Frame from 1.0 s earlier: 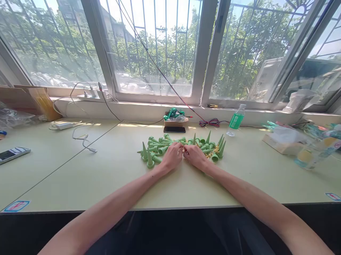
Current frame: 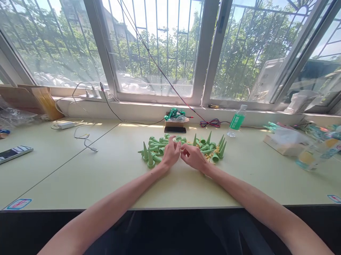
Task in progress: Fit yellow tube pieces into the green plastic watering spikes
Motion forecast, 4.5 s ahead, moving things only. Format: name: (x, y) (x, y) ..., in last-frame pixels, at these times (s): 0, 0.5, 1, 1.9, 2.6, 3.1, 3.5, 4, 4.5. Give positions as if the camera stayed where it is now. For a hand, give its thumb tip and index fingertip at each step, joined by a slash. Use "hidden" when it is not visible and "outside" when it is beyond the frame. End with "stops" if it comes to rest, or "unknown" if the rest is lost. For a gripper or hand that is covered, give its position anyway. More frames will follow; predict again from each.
green plastic watering spike: (176, 142) (178, 140) (178, 141) (177, 143) (177, 143) (181, 145) stops
small yellow tube piece: hidden hidden hidden (182, 148) (182, 146) (186, 141) stops
left hand: (181, 143)/(179, 137) (181, 144)/(178, 135) (181, 145)/(179, 136) (181, 145)/(178, 138) (181, 144)/(181, 138) (182, 147)/(184, 138) (183, 147)/(182, 140) stops
right hand: (183, 153)/(181, 152) (183, 151)/(184, 154) (179, 157)/(183, 154) (184, 153)/(183, 153) (187, 150)/(184, 152) (189, 145)/(184, 143) stops

